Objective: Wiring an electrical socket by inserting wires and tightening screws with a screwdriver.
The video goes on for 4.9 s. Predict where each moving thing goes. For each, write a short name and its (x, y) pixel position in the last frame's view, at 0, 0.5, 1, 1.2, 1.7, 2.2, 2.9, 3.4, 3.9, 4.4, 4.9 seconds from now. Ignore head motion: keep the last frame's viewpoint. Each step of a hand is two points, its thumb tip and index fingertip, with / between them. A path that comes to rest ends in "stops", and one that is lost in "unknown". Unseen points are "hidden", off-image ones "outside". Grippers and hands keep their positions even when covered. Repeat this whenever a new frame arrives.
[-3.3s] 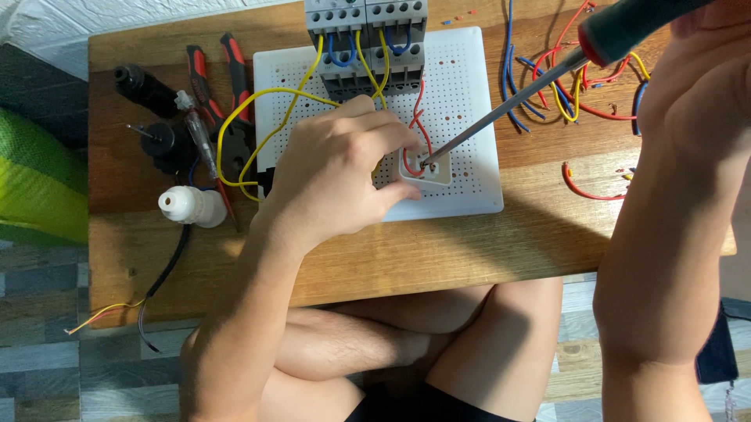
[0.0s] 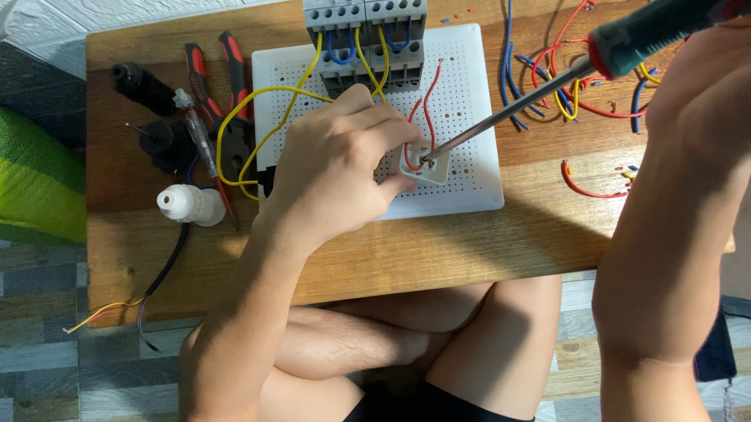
screwdriver with green and red handle: (583, 67) (586, 68) (675, 23) (648, 60) (522, 102) (503, 104) stops
white switch box with red wires: (426, 164) (424, 167) (421, 160) (417, 153) (405, 150) (408, 135) (402, 114) (415, 97) (414, 120) (414, 149) (414, 155)
left hand: (411, 177)/(409, 148) (410, 179)/(407, 154) (420, 182)/(408, 149) (414, 175)/(415, 133) (396, 170)/(407, 85) (412, 163)/(407, 67) (409, 149)/(384, 30) (424, 133)/(350, 23) (431, 142)/(419, 104) (423, 171)/(419, 137) (426, 174)/(408, 131)
right hand: outside/(750, 43) (711, 17)/(696, 25) outside outside outside (493, 20)/(491, 22) (430, 103)/(431, 100) (434, 118)/(442, 80) (446, 161)/(391, 69) (466, 88)/(473, 89) (444, 170)/(420, 125)

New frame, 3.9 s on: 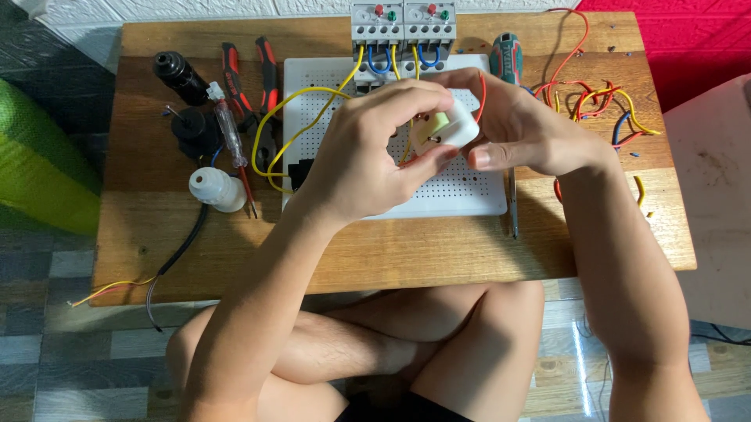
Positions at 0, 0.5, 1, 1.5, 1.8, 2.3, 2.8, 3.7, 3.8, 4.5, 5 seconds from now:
white switch box with red wires: (445, 127) (438, 153) (436, 159) (447, 153) (441, 157) (425, 171) (422, 174) (423, 172) (423, 172) (411, 176) (416, 175)
left hand: (459, 146)/(453, 112) (442, 175)/(444, 143) (444, 177)/(435, 137) (390, 130)/(402, 133) (383, 143)/(397, 134) (366, 140)/(385, 132) (384, 130)/(384, 128) (378, 147)/(387, 140) (378, 153)/(389, 138) (388, 160)/(389, 155) (406, 195)/(410, 162)
right hand: (472, 162)/(422, 84) (486, 106)/(489, 109) (458, 176)/(441, 135) (467, 170)/(449, 133) (461, 171)/(440, 137) (441, 196)/(425, 160) (434, 199)/(416, 165) (439, 195)/(421, 160) (437, 192)/(421, 158) (427, 201)/(410, 165) (431, 200)/(424, 165)

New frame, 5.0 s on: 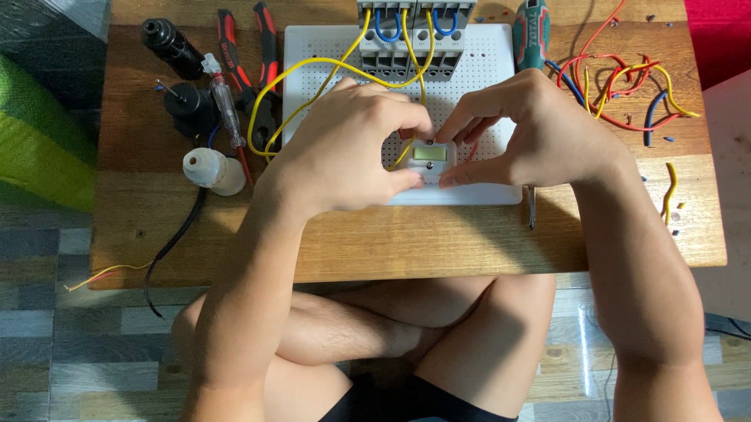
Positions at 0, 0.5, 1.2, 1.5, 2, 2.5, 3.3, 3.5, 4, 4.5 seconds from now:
white switch box with red wires: (431, 158) (429, 158) (436, 147) (437, 146) (436, 145) (436, 144) (430, 153) stops
left hand: (419, 180)/(424, 145) (418, 176)/(415, 146) (427, 160)/(408, 143) (433, 158)/(426, 135) (432, 160)/(434, 134) (432, 157)/(423, 137) (421, 171)/(419, 147) (419, 172)/(419, 150) (417, 176)/(419, 146) (417, 180)/(431, 141)
right hand: (446, 186)/(440, 148) (424, 163)/(440, 153) (446, 160)/(428, 141) (450, 182)/(434, 128) (451, 169)/(435, 144) (449, 170)/(439, 144) (441, 183)/(438, 166) (441, 180)/(437, 170) (440, 179)/(435, 171) (458, 175)/(438, 146)

